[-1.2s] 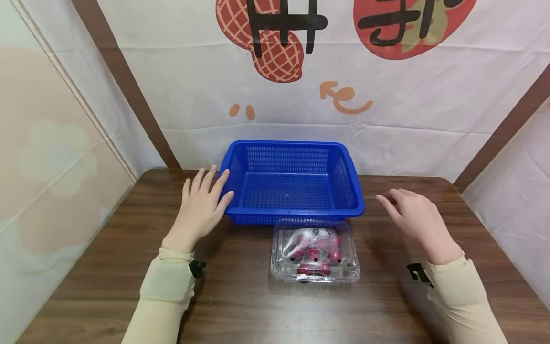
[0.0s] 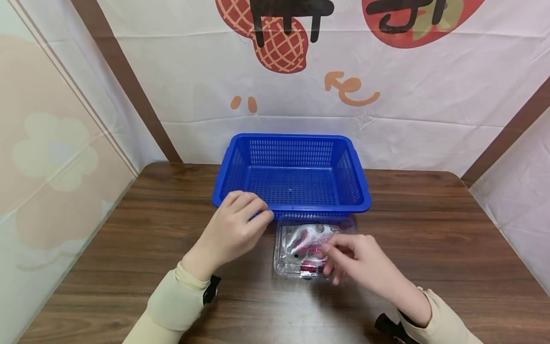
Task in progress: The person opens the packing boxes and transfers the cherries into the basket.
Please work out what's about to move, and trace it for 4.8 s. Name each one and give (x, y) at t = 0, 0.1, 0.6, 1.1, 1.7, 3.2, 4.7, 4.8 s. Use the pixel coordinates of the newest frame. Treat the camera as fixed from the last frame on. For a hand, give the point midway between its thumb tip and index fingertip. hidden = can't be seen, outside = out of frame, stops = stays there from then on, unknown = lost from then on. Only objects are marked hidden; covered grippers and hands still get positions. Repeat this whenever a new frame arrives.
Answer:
left hand: (257, 214) (260, 223) (264, 261) (266, 268) (268, 269) (275, 271) (287, 266) (287, 267)
right hand: (310, 253) (302, 261) (274, 284) (263, 291) (263, 286) (274, 275) (276, 280) (276, 280)

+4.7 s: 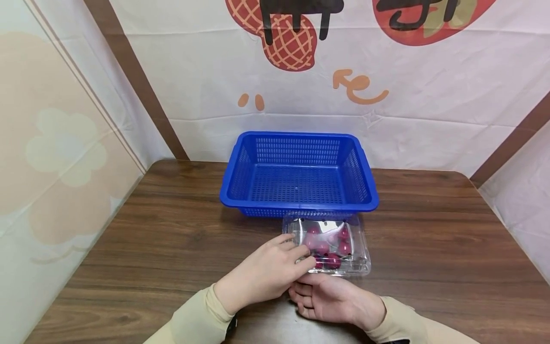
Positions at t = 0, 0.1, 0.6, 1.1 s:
left hand: (292, 264) (293, 265) (300, 269) (328, 276)
right hand: (281, 277) (282, 277) (298, 282) (322, 289)

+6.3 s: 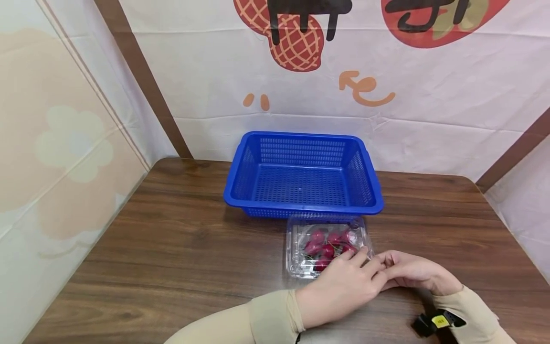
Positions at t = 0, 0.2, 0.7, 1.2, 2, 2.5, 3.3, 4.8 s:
clear plastic clamshell box: (328, 248) (328, 248) (329, 248) (329, 249) (334, 257) (336, 260) (337, 267) (326, 270)
red cherry with stem: hidden hidden hidden hidden (326, 278) (331, 283) (342, 297) (363, 301)
left hand: (368, 274) (360, 274) (339, 265) (324, 255) (316, 239) (314, 233) (306, 223) (271, 222)
right hand: (360, 274) (360, 273) (359, 270) (357, 266) (364, 267) (368, 268) (373, 265) (375, 255)

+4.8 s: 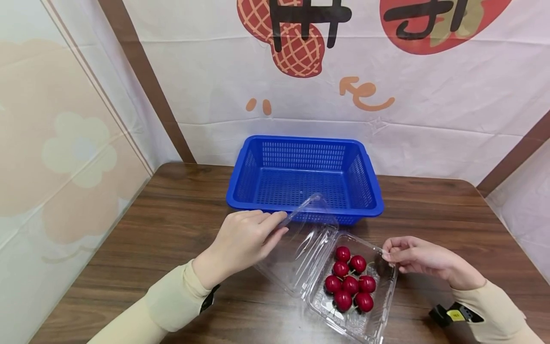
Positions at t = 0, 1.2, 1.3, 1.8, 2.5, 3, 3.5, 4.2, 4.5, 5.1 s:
clear plastic clamshell box: (327, 271) (318, 278) (318, 277) (314, 276) (311, 269) (306, 265) stops
red cherry with stem: (363, 302) (369, 302) (369, 302) (366, 295) (359, 282) (351, 275) (347, 271) stops
left hand: (272, 224) (247, 238) (247, 239) (241, 244) (239, 239) (235, 239) (232, 240) (233, 243) (236, 244) (240, 243)
right hand: (375, 257) (363, 250) (363, 249) (354, 242) (352, 234) (353, 233) (348, 230) stops

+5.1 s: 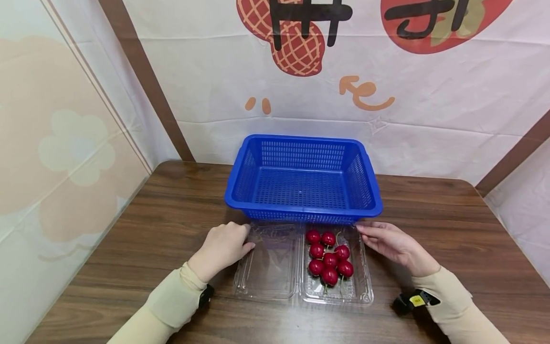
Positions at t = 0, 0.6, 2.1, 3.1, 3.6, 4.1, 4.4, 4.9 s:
left hand: (238, 243) (273, 240) (294, 247) (295, 249) unknown
right hand: (348, 228) (353, 227) (345, 240) (330, 265) stops

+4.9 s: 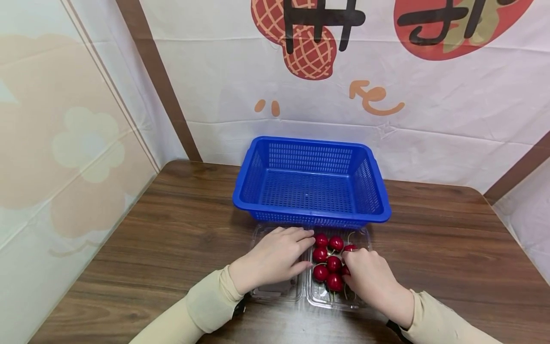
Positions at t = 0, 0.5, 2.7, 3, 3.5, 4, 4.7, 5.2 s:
red cherry with stem: (346, 270) (352, 261) (347, 180) (340, 172) (331, 164) (321, 163) (301, 169) (295, 175)
right hand: (336, 272) (338, 263) (332, 182) (326, 173) (319, 166) (306, 164) (287, 172) (281, 177)

